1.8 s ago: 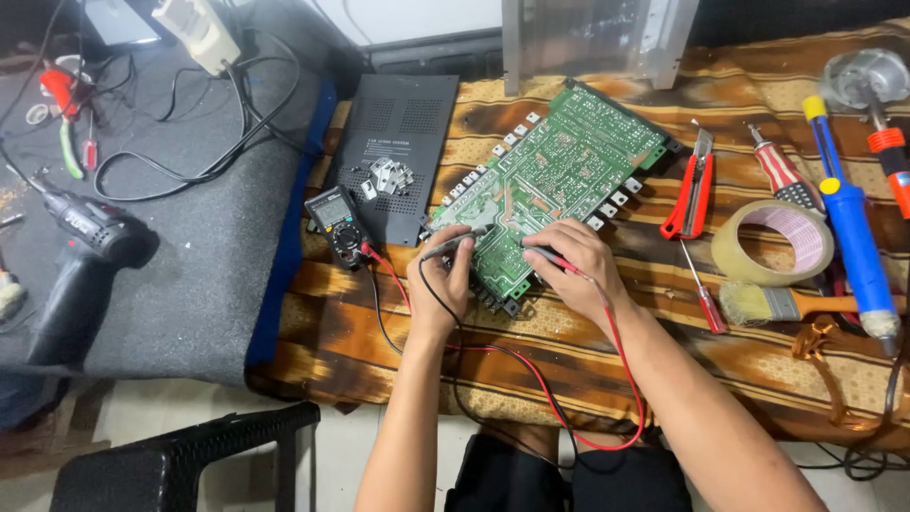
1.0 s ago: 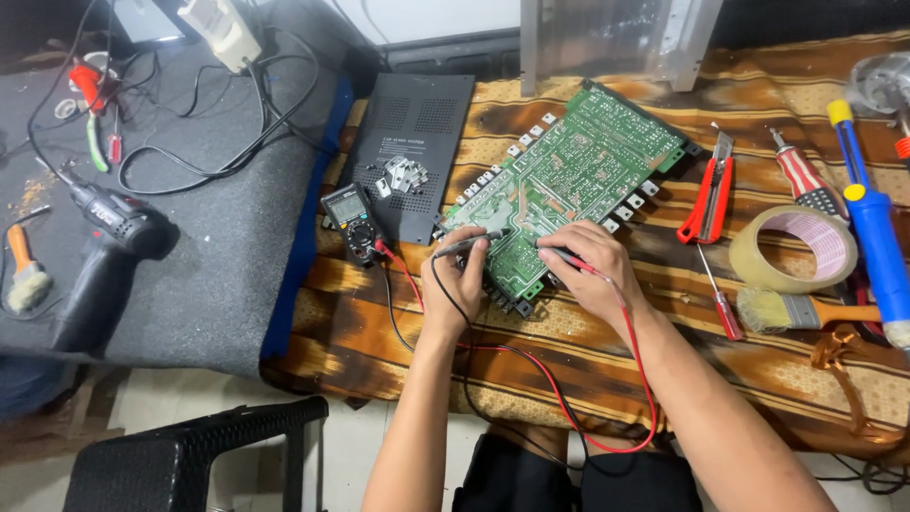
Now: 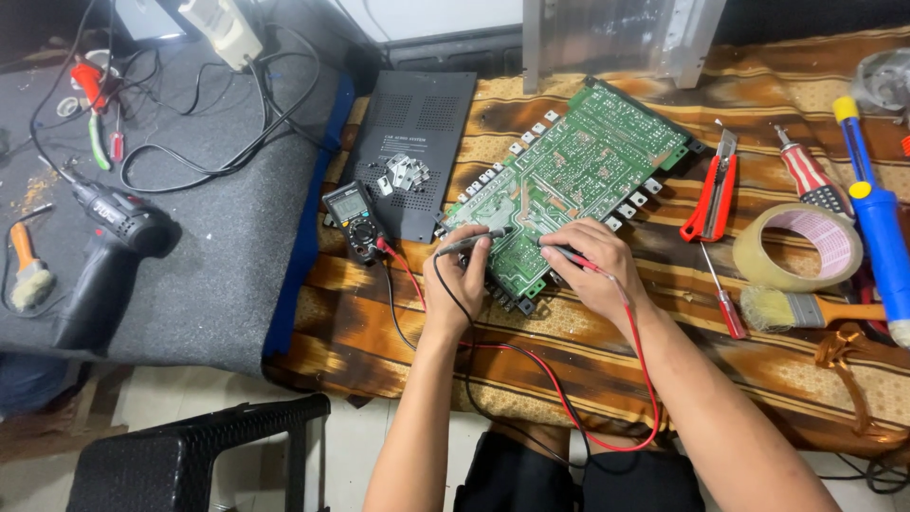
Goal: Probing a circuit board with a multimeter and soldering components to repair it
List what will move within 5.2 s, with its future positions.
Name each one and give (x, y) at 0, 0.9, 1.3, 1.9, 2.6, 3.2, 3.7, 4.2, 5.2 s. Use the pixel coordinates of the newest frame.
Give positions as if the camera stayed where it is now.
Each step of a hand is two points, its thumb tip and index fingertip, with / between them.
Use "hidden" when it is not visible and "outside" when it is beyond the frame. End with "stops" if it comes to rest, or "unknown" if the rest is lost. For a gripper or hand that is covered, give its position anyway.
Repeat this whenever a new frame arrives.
red multimeter probe: (574, 257) (574, 259) (571, 256) (553, 267) (631, 243) (617, 250) (621, 252) (662, 211) (660, 216)
right hand: (547, 248)/(541, 245) (545, 248)/(542, 245) (541, 248)/(537, 244) (529, 258)/(524, 251) (819, 197)/(763, 162) (619, 235)/(625, 208) (611, 239)/(612, 231) (636, 202)/(625, 201) (635, 208)/(617, 214)

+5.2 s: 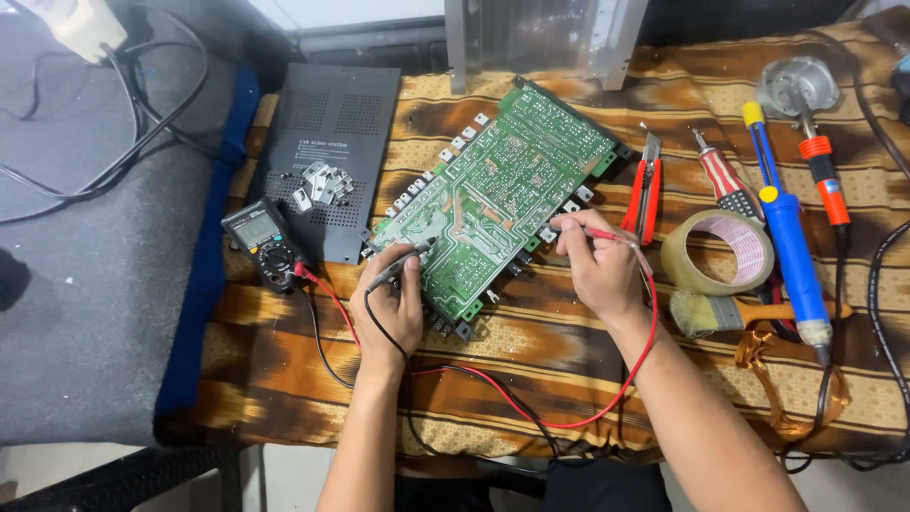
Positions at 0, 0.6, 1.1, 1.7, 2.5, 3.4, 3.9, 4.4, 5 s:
red multimeter probe: (594, 232) (594, 231) (594, 231) (592, 236) (591, 235) (624, 195) stops
right hand: (569, 221)/(552, 228) (564, 222)/(547, 224) (564, 223)/(548, 226) (565, 225)/(550, 228) (563, 223)/(548, 225) (634, 212)/(647, 150) outside outside (618, 279)/(607, 260)

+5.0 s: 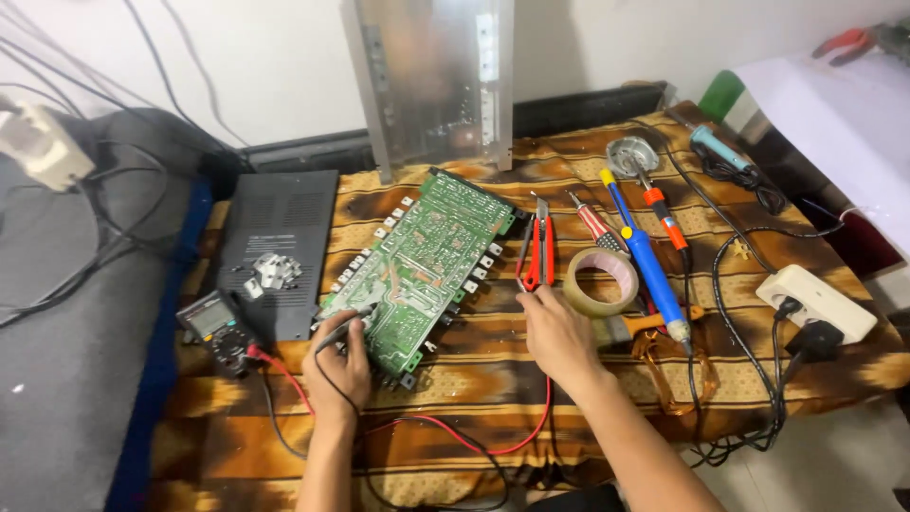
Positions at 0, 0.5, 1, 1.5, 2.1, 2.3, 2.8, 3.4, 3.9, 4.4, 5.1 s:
red multimeter probe: (525, 249) (505, 286) (480, 300) (498, 278) (437, 324) (437, 326) (438, 326) (439, 324) (437, 323) (438, 313) (435, 316)
right hand: (530, 312)/(519, 299) (505, 317)/(490, 305) (490, 303)/(486, 295) (478, 269)/(482, 266) (419, 323)/(408, 316) (418, 325)/(408, 318) (419, 325)/(409, 319) (419, 322)/(408, 317) (421, 320)/(410, 314) stops

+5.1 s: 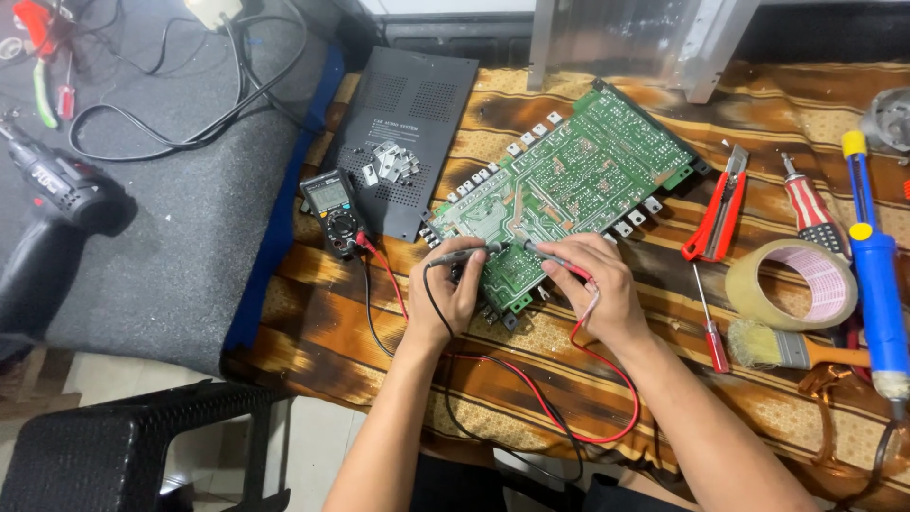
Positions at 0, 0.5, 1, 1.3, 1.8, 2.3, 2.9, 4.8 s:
black multimeter probe: (462, 255) (462, 254) (462, 253) (462, 253) (458, 247) (457, 246) (496, 259) (660, 291)
red multimeter probe: (564, 263) (563, 262) (563, 261) (564, 262) (572, 263) (573, 262) (553, 249) (553, 249)
blue and yellow solder spool: hidden hidden hidden hidden hidden hidden (431, 305) (439, 326)
left hand: (482, 251)/(483, 243) (481, 250)/(484, 241) (482, 249)/(484, 241) (482, 250)/(483, 241) (474, 245)/(477, 234) (475, 244)/(478, 235) (517, 259)/(526, 239) (418, 364)/(418, 343)
right hand: (547, 262)/(539, 246) (544, 263)/(537, 247) (545, 262)/(538, 247) (546, 261)/(539, 248) (553, 258)/(545, 252) (554, 259)/(547, 251) (669, 274)/(665, 231) unknown

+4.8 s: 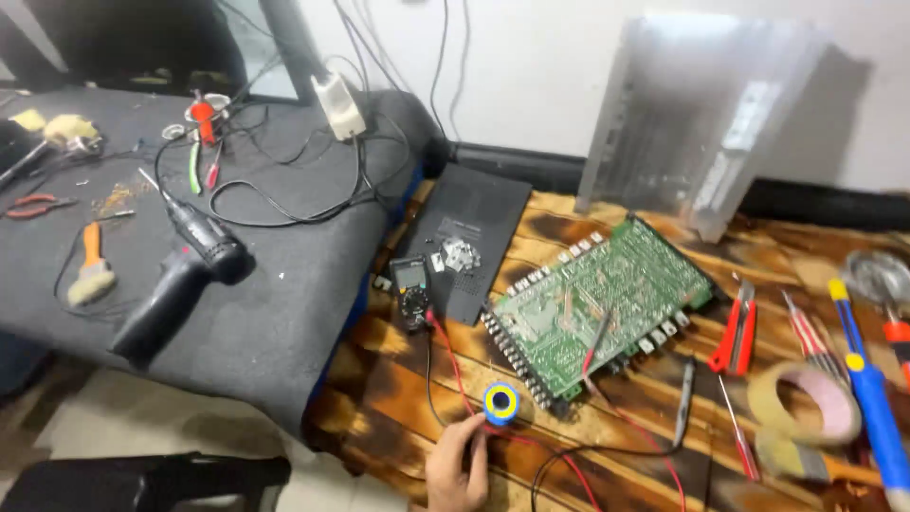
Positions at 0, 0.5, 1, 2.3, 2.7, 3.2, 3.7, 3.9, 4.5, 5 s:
blue and yellow solder spool: (500, 402) (503, 398) (502, 403) (487, 423) (486, 398) (536, 351) (563, 367) (568, 375) (537, 343) (534, 343)
orange-handled soldering iron: (899, 336) (899, 336) (899, 336) (906, 341) outside (721, 297) (604, 325) (598, 328) (650, 327) (646, 334)
left hand: (481, 435)/(483, 416) (487, 428)/(484, 407) (495, 423)/(474, 392) (499, 413)/(489, 408) (502, 386)/(490, 380) (555, 347)/(547, 333) (583, 372)/(577, 352) (588, 383)/(579, 362) (548, 351)/(545, 343) (545, 357)/(540, 346)

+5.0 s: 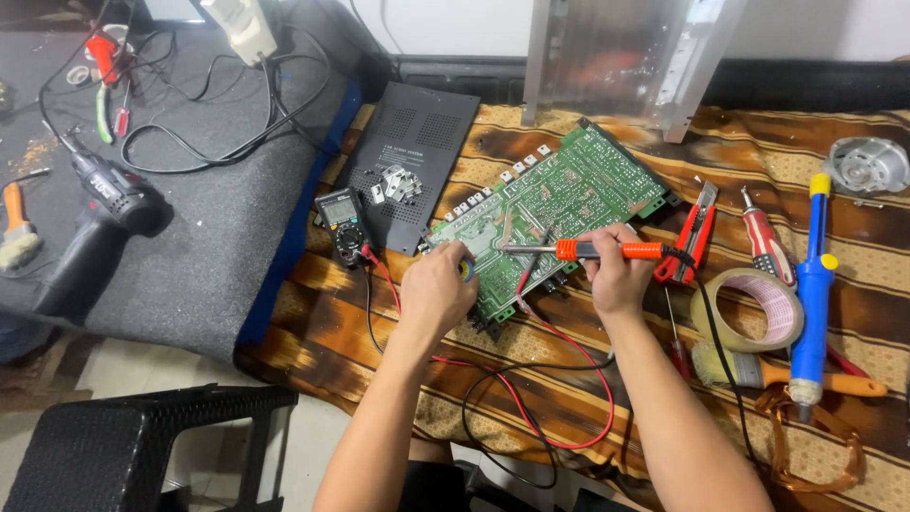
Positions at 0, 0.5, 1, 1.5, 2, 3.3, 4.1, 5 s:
red multimeter probe: (532, 267) (532, 267) (532, 267) (532, 267) (532, 267) (532, 267) (529, 269) (615, 290)
blue and yellow solder spool: (465, 267) (468, 270) (469, 268) (471, 268) (465, 271) (408, 311) (413, 313) (407, 320)
orange-handled soldering iron: (574, 249) (576, 249) (575, 250) (577, 249) (577, 251) (859, 206) (883, 224) (883, 224)
left hand: (473, 281)/(468, 269) (475, 282)/(470, 272) (474, 280)/(471, 272) (477, 281)/(473, 270) (472, 276)/(470, 264) (422, 301)/(413, 289) (429, 302)/(413, 290) (488, 355)/(498, 347)
right hand: (595, 231)/(579, 240) (598, 232)/(581, 240) (596, 230)/(581, 239) (599, 232)/(583, 241) (596, 231)/(582, 241) (904, 233)/(875, 212) (536, 285)/(517, 267) (605, 273)/(585, 249)

